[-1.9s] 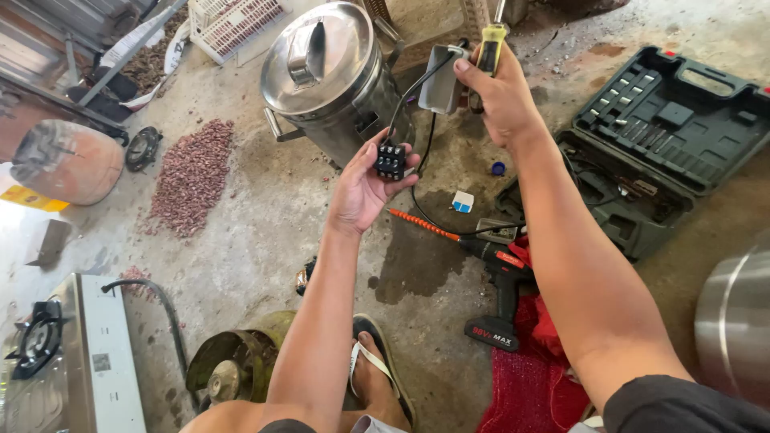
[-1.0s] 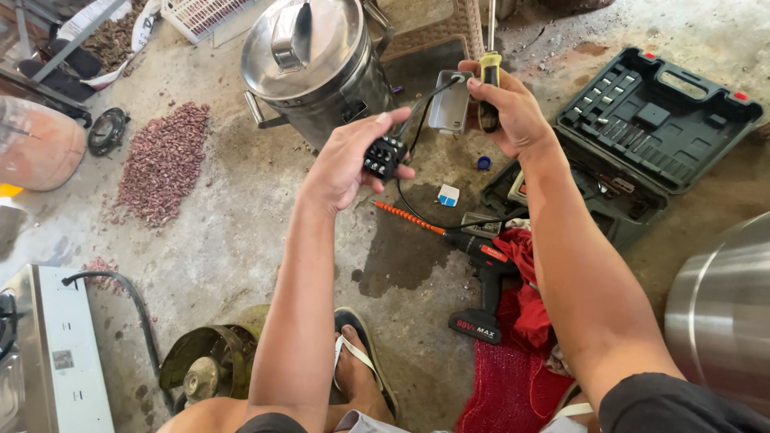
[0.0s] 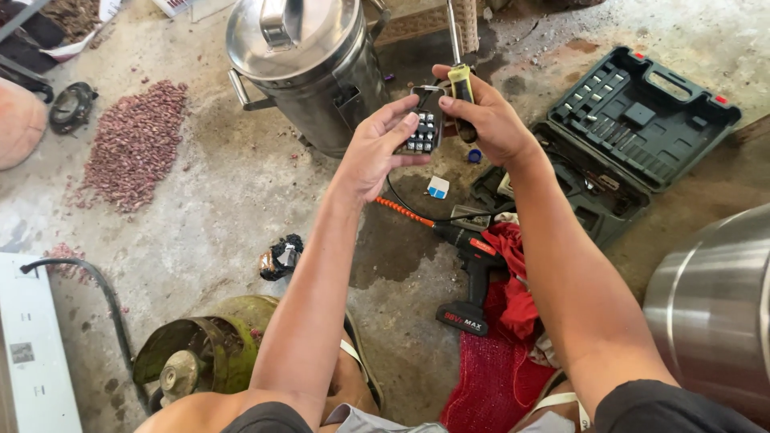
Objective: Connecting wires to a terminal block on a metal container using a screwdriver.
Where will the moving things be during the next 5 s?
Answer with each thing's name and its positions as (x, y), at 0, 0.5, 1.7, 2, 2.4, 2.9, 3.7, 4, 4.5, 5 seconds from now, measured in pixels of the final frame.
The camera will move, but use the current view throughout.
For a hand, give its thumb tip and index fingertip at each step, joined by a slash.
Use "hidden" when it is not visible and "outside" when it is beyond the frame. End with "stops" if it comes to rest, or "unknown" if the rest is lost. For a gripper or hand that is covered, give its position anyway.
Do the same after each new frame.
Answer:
yellow-handled screwdriver: (460, 78) (458, 87) (456, 98) (458, 94) (448, 114) (462, 99) (443, 129) (443, 136) (440, 138) (447, 158)
black terminal block: (420, 132) (415, 120) (415, 114) (416, 114) (419, 122) (425, 121) (421, 135) (416, 143) (410, 148) (400, 145)
gray switch housing: (427, 106) (433, 115) (417, 97) (428, 115) (432, 124) (440, 124) hidden hidden (423, 148) (415, 146)
black power cord: (401, 200) (400, 196) (449, 112) (453, 118) (431, 90) (429, 90) (441, 87) (447, 89) (454, 92) (459, 97)
white cigarette: hidden hidden (359, 118) (363, 117) (363, 117) (365, 119) (367, 117) (372, 119) (379, 121) (380, 122)
left hand: (413, 117)/(420, 100) (396, 100)/(413, 102) (400, 99)/(410, 93) (400, 99)/(414, 109) (403, 103)/(420, 118) (414, 122)/(430, 126) (416, 120)/(422, 129) (418, 123)/(414, 139) (413, 129)/(410, 138) (401, 126)/(399, 132)
right hand: (444, 101)/(436, 72) (441, 104)/(440, 83) (457, 113)/(461, 85) (459, 108)/(462, 81) (432, 138)/(432, 134) (444, 120)/(443, 108) (424, 145)/(427, 139) (425, 151)/(426, 146) (431, 140)/(442, 138) (439, 164)/(448, 151)

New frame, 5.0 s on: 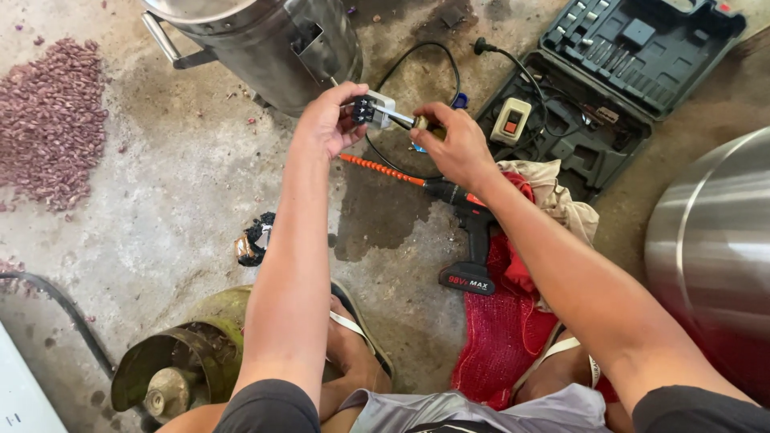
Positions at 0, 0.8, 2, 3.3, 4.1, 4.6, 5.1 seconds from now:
black terminal block: (362, 111) (363, 113) (368, 118) (374, 120) stops
gray switch housing: (380, 109) (381, 114) (386, 120) (391, 120) stops
left hand: (361, 87)/(359, 94) (364, 90)/(359, 98) (372, 94)/(366, 105) (378, 96)/(374, 106) (381, 98)/(377, 107) (374, 91)/(372, 101) (375, 93)/(372, 102)
right hand: (414, 133)/(421, 115) (415, 133)/(422, 115) (411, 142)/(415, 121) (415, 127)/(420, 124) (414, 132)/(429, 120) (409, 137)/(415, 130) (406, 138)/(413, 131)

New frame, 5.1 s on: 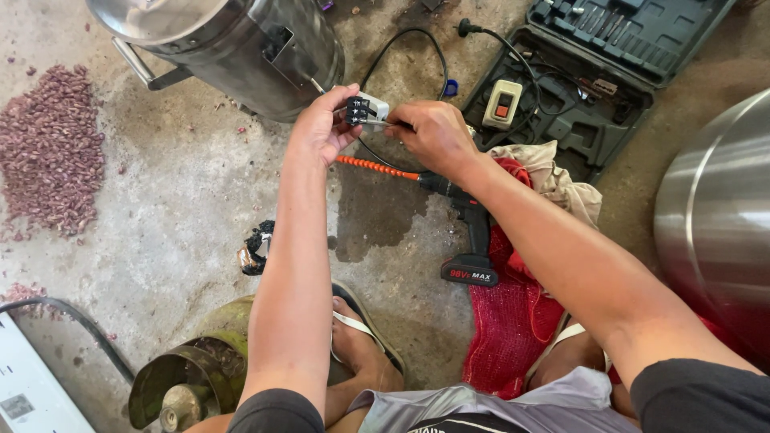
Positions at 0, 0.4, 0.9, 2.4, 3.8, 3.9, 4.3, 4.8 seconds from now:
yellow-handled screwdriver: (390, 123) (388, 125) (393, 125) (435, 204) (411, 190) stops
black terminal block: (357, 111) (357, 112) (363, 111) (364, 105) (355, 110) (353, 106) (359, 99) (340, 76)
gray switch housing: (375, 111) (375, 109) (379, 110) (377, 101) (368, 69) (359, 65) (356, 55) (337, 30)
black power cord: (415, 29) (416, 28) (415, 30) (412, 20) (399, 7) (395, 6) (399, 3) outside
white cigarette: (318, 85) (318, 85) (318, 87) hidden (332, 82) (328, 80) (338, 76) (335, 83)
left hand: (352, 86)/(352, 95) (356, 89)/(355, 98) (357, 88)/(358, 96) (353, 90)/(356, 95) (365, 102)/(375, 103) (358, 107)/(370, 99) (347, 83)/(349, 82) (328, 81)/(342, 82)
right hand: (387, 131)/(394, 122) (384, 133)/(387, 125) (385, 137)/(395, 130) (394, 185)/(412, 171) (391, 84)/(389, 94) (385, 82)/(386, 91) (381, 78)/(382, 83) (361, 61)/(371, 52)

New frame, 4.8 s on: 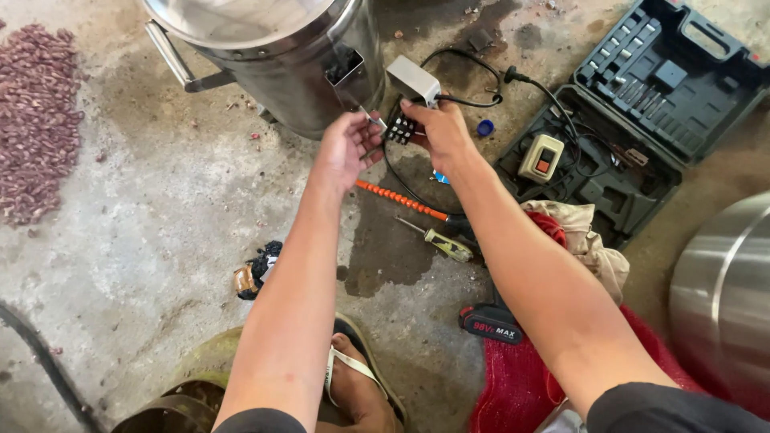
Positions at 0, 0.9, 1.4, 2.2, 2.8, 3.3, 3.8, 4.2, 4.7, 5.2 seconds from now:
black terminal block: (403, 127) (408, 127) (435, 180) (445, 167) (430, 160) stops
gray switch housing: (413, 81) (409, 79) (433, 150) (441, 146) (435, 146) hidden hidden hidden hidden hidden
left hand: (362, 114)/(375, 117) (388, 145)/(388, 146) (379, 130)/(388, 137) (387, 134)/(390, 136) (391, 128)/(392, 130) (394, 126)/(395, 128) (394, 125)/(396, 131) (394, 126)/(399, 125) (394, 129)/(397, 126) (396, 127)/(401, 133)
right hand: (405, 104)/(413, 94) (406, 102)/(412, 87) (429, 161)/(430, 157) (451, 152)/(456, 149) (453, 168)/(459, 169) (427, 137)/(426, 121) (407, 130)/(411, 126) (414, 129)/(411, 139) (406, 134)/(410, 130) (412, 124)/(408, 141)

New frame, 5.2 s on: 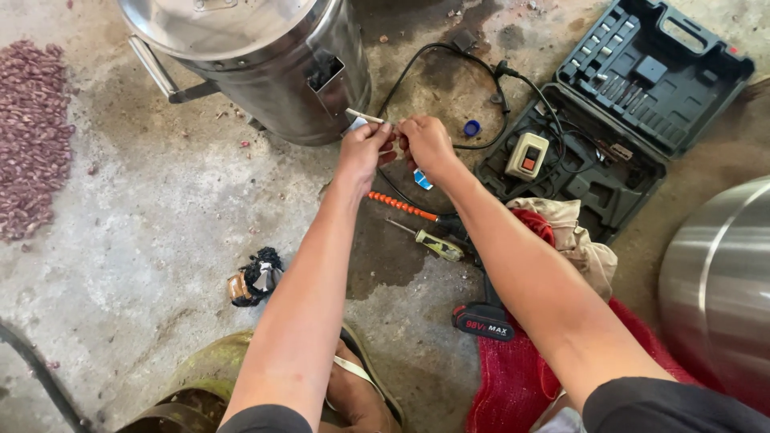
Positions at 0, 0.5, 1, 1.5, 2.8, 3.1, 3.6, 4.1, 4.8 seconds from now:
left hand: (387, 125)/(393, 131) (384, 124)/(391, 129) (370, 135)/(366, 121) (377, 113)/(374, 115) (383, 121)/(379, 122) (380, 121)/(377, 118) (381, 113)/(377, 113) stops
right hand: (403, 121)/(400, 138) (411, 135)/(405, 124) (387, 124)/(386, 117) (386, 122)/(388, 116) (387, 104)/(392, 108) (384, 102)/(394, 106) (413, 82)/(399, 98) (392, 104)/(392, 116) (421, 149)/(443, 165)

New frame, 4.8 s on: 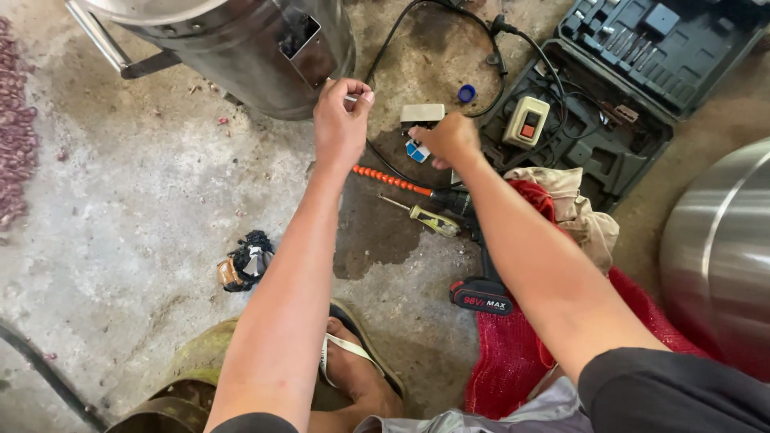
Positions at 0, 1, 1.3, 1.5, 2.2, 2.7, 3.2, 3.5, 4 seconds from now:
black terminal block: (415, 132) (416, 116) (418, 112) (413, 99) (385, 84) (385, 46) (379, 51) (390, 52) (338, 62)
gray switch housing: (422, 113) (418, 100) (416, 98) (406, 89) (392, 60) (380, 22) (367, 22) (368, 42) (326, 52)
black power cord: (421, 2) outside outside outside outside outside outside outside outside
white cigarette: (349, 97) (348, 94) (336, 84) (335, 84) hidden hidden hidden hidden hidden
left hand: (370, 93)/(366, 92) (372, 97)/(368, 94) (373, 101)/(369, 99) (374, 100)/(370, 100) (365, 97)/(366, 60) (367, 91)/(369, 88) (372, 97)/(361, 87) (373, 105)/(354, 83) (303, 71)/(347, 72)
right hand: (411, 130)/(436, 146) (415, 132)/(432, 113) (418, 125)/(433, 105) (411, 113)/(427, 88) (392, 107)/(400, 66) (393, 72)/(406, 28) (395, 71)/(402, 31) (414, 66)/(404, 22) (366, 78)/(348, 37)

